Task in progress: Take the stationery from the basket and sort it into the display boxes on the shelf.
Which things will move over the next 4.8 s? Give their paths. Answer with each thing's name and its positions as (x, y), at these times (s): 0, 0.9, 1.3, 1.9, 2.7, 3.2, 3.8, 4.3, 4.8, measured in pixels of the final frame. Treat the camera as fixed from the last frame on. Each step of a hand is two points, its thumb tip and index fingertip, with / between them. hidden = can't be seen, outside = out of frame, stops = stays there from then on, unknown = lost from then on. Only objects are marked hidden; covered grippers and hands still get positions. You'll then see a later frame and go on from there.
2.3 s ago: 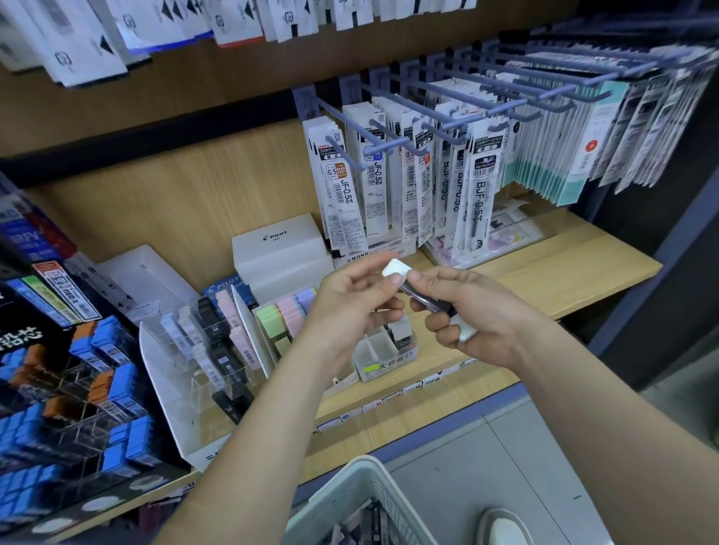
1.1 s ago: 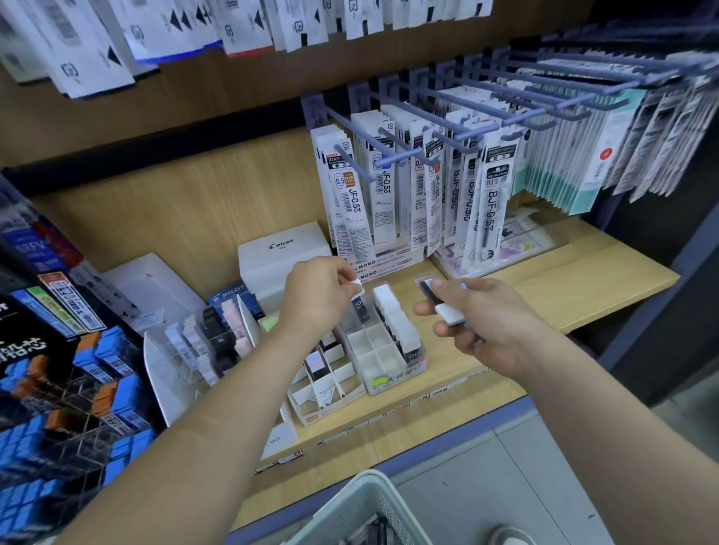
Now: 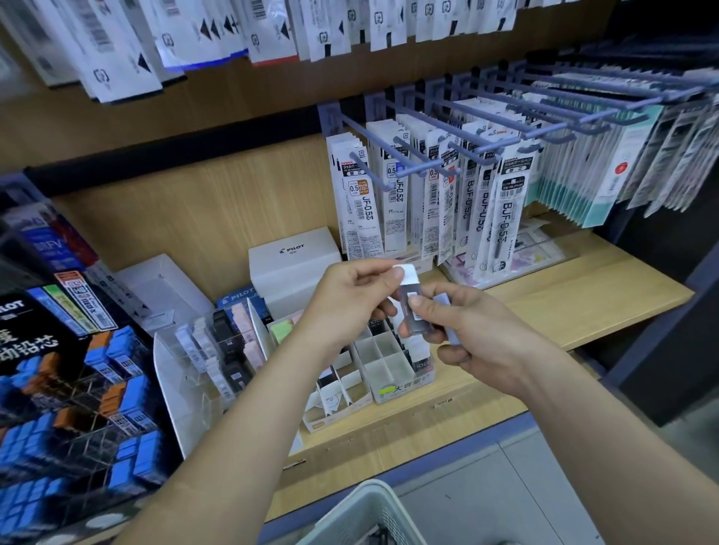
dark lead case with white cap: (411, 298) (370, 316) (376, 314) (377, 319) hidden hidden (369, 318) stops
slim pale blue lead case: (447, 318) (463, 314) (459, 314) (441, 313) (342, 316) (266, 363) (158, 333) (214, 390) (200, 378)
left hand: (399, 273)/(409, 269) (376, 298)/(356, 297) (389, 291)/(365, 298) (377, 298)/(370, 304) (327, 355)/(332, 350) (235, 333)/(246, 331) (119, 333)/(117, 324) (186, 378)/(189, 368) (169, 379)/(173, 369)
right hand: (407, 302)/(404, 303) (447, 298)/(436, 287) (438, 296)/(434, 294) (433, 314)/(428, 300) (332, 321)/(327, 312) (234, 375)/(241, 375) (276, 367)/(262, 366) (265, 384)/(254, 381) (270, 391)/(257, 390)

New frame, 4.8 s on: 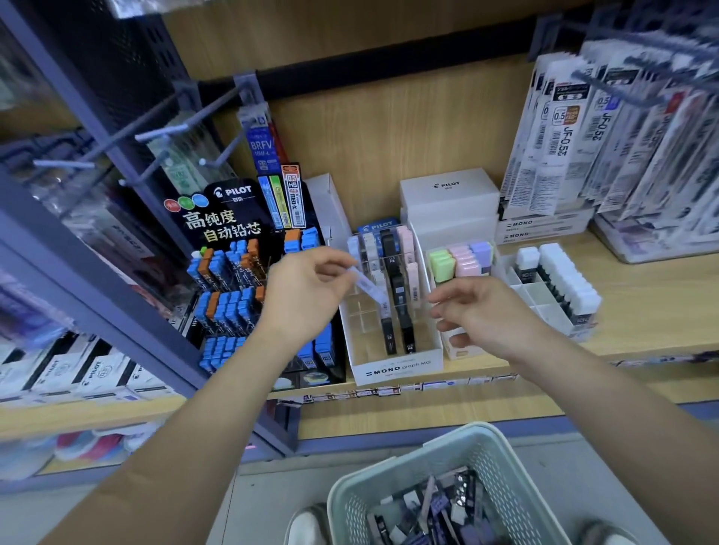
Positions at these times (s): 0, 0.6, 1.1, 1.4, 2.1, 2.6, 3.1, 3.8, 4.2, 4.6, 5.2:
slim pale blue lead case: (367, 285) (361, 285) (357, 256) (354, 249) (356, 266) (355, 259) stops
lead case with lavender cap and pale yellow label: hidden hidden hidden hidden hidden hidden hidden hidden (426, 511) (459, 485) hidden
dark lead case with white cap: hidden hidden hidden hidden hidden hidden hidden hidden hidden (383, 499) (417, 453)
purple lead case: hidden hidden hidden hidden hidden hidden hidden hidden hidden (420, 510) (459, 441)
left hand: (354, 277)/(359, 268) (357, 266)/(361, 254) (340, 251)/(339, 245) (332, 237)/(332, 228) (347, 241)/(351, 243) (364, 285)/(372, 283) (386, 505)/(397, 493) outside/(417, 512) (438, 543)/(434, 542) (424, 520)/(414, 513) (462, 453)/(464, 448)
right hand: (436, 307)/(425, 304) (447, 319)/(435, 315) (396, 281)/(391, 264) (405, 275)/(396, 260) (415, 278)/(402, 267) (491, 327)/(477, 331) (480, 491)/(473, 488) (438, 538)/(449, 497) (433, 512)/(430, 514) (463, 486)/(465, 484) (468, 440)/(428, 450)

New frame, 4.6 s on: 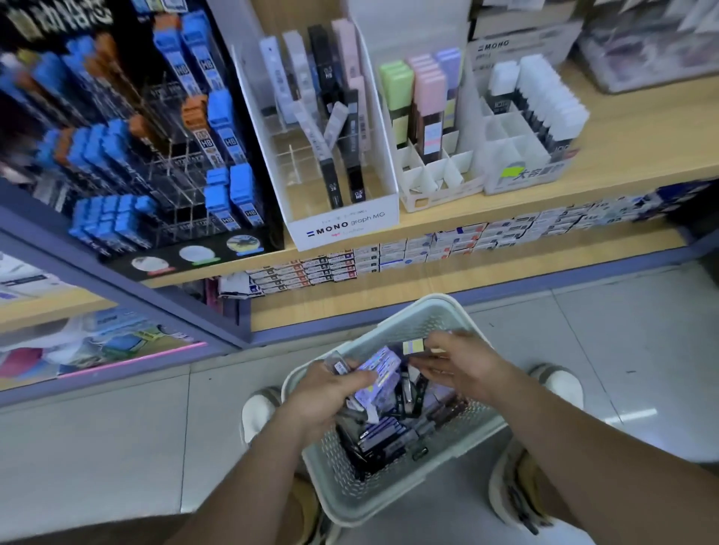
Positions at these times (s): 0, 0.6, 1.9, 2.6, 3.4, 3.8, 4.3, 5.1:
lead case with lavender cap and pale yellow label: (416, 346) hidden outside (536, 9) outside outside (471, 53) (492, 39)
dark lead case with white cap: (339, 367) (367, 301) (445, 34) outside outside outside (460, 15) (460, 36)
purple lead case: (377, 372) (418, 285) (577, 56) (532, 135) (613, 138) (641, 101) (647, 69) (616, 71)
dark lead case with white cap: hidden (420, 363) (608, 155) (614, 211) (645, 211) (661, 152) (663, 110) (633, 117)
left hand: (381, 380)/(372, 376) (422, 298)/(424, 291) outside outside outside outside (487, 8)/(467, 1) outside
right hand: (420, 347)/(422, 345) (428, 286)/(381, 300) (534, 16)/(542, 14) (469, 133)/(486, 118) (535, 49)/(525, 88) (595, 37)/(582, 57) (616, 8)/(606, 1) (579, 43)/(574, 4)

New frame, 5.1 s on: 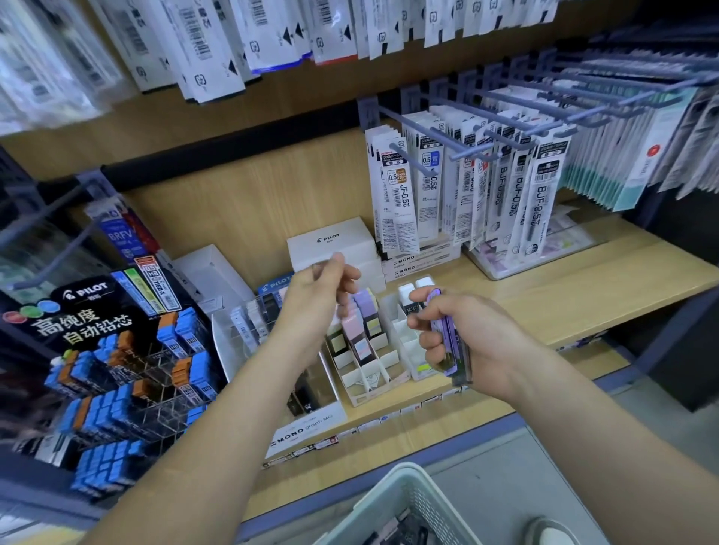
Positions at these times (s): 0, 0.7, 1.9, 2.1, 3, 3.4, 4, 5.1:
dark lead case with white cap: (356, 302) (349, 333) (414, 292) (415, 301) stops
purple lead case: (444, 334) (406, 344) (495, 304) (487, 304) (434, 305) (366, 292) (389, 303) hidden
purple lead case: hidden hidden (504, 324) (500, 325) (509, 353) (469, 333) (463, 310) (429, 308)
dark lead case with white cap: (462, 362) (421, 381) (515, 333) (513, 337) (522, 364) (480, 339) (482, 335) (484, 343)
left hand: (343, 257)/(358, 278) (345, 334)/(345, 318) (412, 279)/(414, 268) (415, 287)/(411, 282) (411, 303)/(419, 298) (340, 281)/(350, 274) (383, 280)/(385, 286) (418, 287)/(422, 285)
right hand: (419, 318)/(408, 300) (362, 317)/(368, 317) (493, 289)/(481, 277) (487, 290)/(474, 278) (455, 303)/(456, 305) (459, 315)/(450, 292) (451, 299)/(447, 288) (426, 286)/(426, 292)

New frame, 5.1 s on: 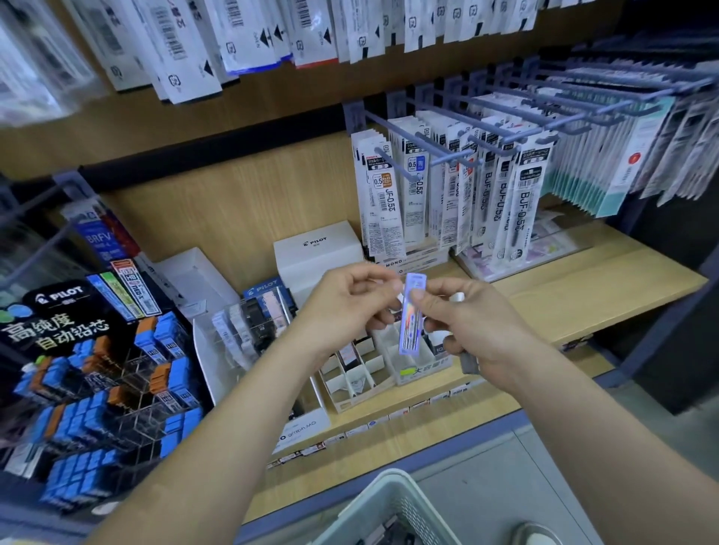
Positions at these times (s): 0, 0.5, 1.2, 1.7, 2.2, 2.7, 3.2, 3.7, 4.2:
purple lead case: (412, 314) (374, 301) (380, 316) (378, 313) stops
dark lead case with white cap: (466, 348) (478, 326) (449, 324) (428, 306) (391, 296) (397, 302) stops
left hand: (402, 292)/(406, 290) (371, 273)/(372, 271) (383, 277)/(390, 283) (408, 284)/(410, 282) (382, 282)/(388, 270) (395, 286)/(397, 274) (400, 295)/(402, 297) (340, 439)/(355, 432) outside/(288, 535)
right hand: (410, 291)/(409, 297) (473, 309)/(466, 284) (438, 318)/(427, 286) (426, 291)/(415, 311) (463, 319)/(452, 305) (451, 344)/(440, 323) (453, 344)/(442, 333) (440, 358)/(425, 364) outside

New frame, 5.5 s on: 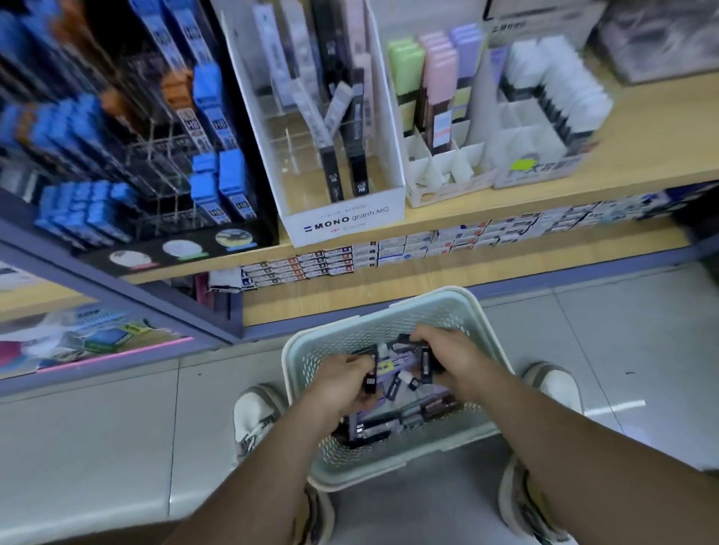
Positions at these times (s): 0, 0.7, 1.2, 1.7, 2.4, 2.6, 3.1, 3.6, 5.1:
slim black lead case with gray top: (371, 371) (395, 274) (454, 209) (420, 157) (327, 153) (332, 172) (335, 176) hidden (340, 145)
purple lead case with yellow label: hidden (403, 265) (498, 199) (518, 174) (457, 165) (452, 169) (430, 188) (415, 181) outside
slim black lead case: (426, 362) (514, 262) (533, 244) (559, 220) (484, 210) (476, 210) (471, 198) (486, 177) outside
left hand: (372, 363)/(375, 369) (405, 258)/(426, 257) (463, 180)/(486, 199) (403, 125)/(417, 139) (317, 108)/(324, 101) (327, 140)/(327, 130) (334, 138)/(338, 143) (405, 86)/(421, 112) outside
right hand: (409, 339)/(409, 347) (459, 228)/(447, 227) (471, 134)/(471, 167) (444, 123)/(455, 146) (434, 103)/(415, 137) (439, 139)/(405, 148) (415, 143)/(403, 158) (392, 132)/(416, 139) outside

